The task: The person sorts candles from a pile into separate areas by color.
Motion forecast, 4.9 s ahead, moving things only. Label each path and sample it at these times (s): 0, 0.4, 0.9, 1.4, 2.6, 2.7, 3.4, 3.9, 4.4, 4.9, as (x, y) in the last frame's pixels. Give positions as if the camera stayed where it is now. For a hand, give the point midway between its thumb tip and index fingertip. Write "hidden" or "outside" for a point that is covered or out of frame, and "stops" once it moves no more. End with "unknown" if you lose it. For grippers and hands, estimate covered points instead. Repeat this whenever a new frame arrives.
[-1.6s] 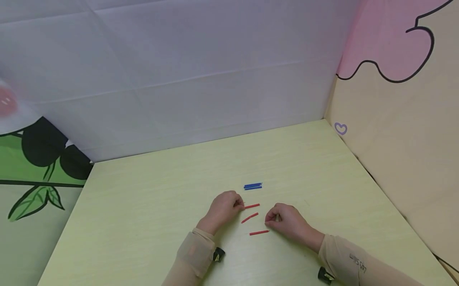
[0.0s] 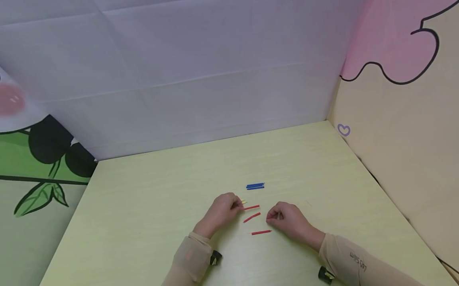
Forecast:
red candle: (252, 207) (250, 208) (250, 212) (255, 219) (261, 229) (262, 230) (263, 235) stops
left hand: (236, 209) (235, 211) (234, 215) (238, 221) (244, 230) stops
right hand: (261, 220) (260, 218) (259, 216) (258, 214) (256, 212) stops

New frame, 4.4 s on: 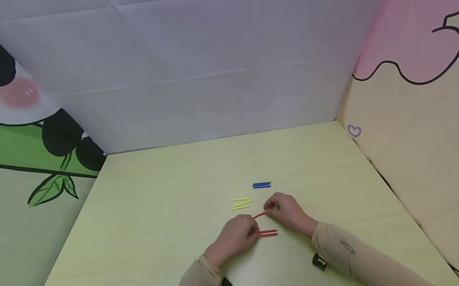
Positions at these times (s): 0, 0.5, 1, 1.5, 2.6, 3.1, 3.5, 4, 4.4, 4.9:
red candle: (259, 215) (259, 215) (259, 216) (260, 216) (260, 216) (261, 218) (262, 219) (264, 221) (266, 224) (267, 229)
left hand: (250, 233) (249, 232) (250, 233) (250, 231) (249, 227) (245, 220) (244, 219) stops
right hand: (258, 210) (259, 212) (259, 213) (260, 214) (260, 214) (262, 216) (264, 218) (267, 220) (269, 223) (270, 227)

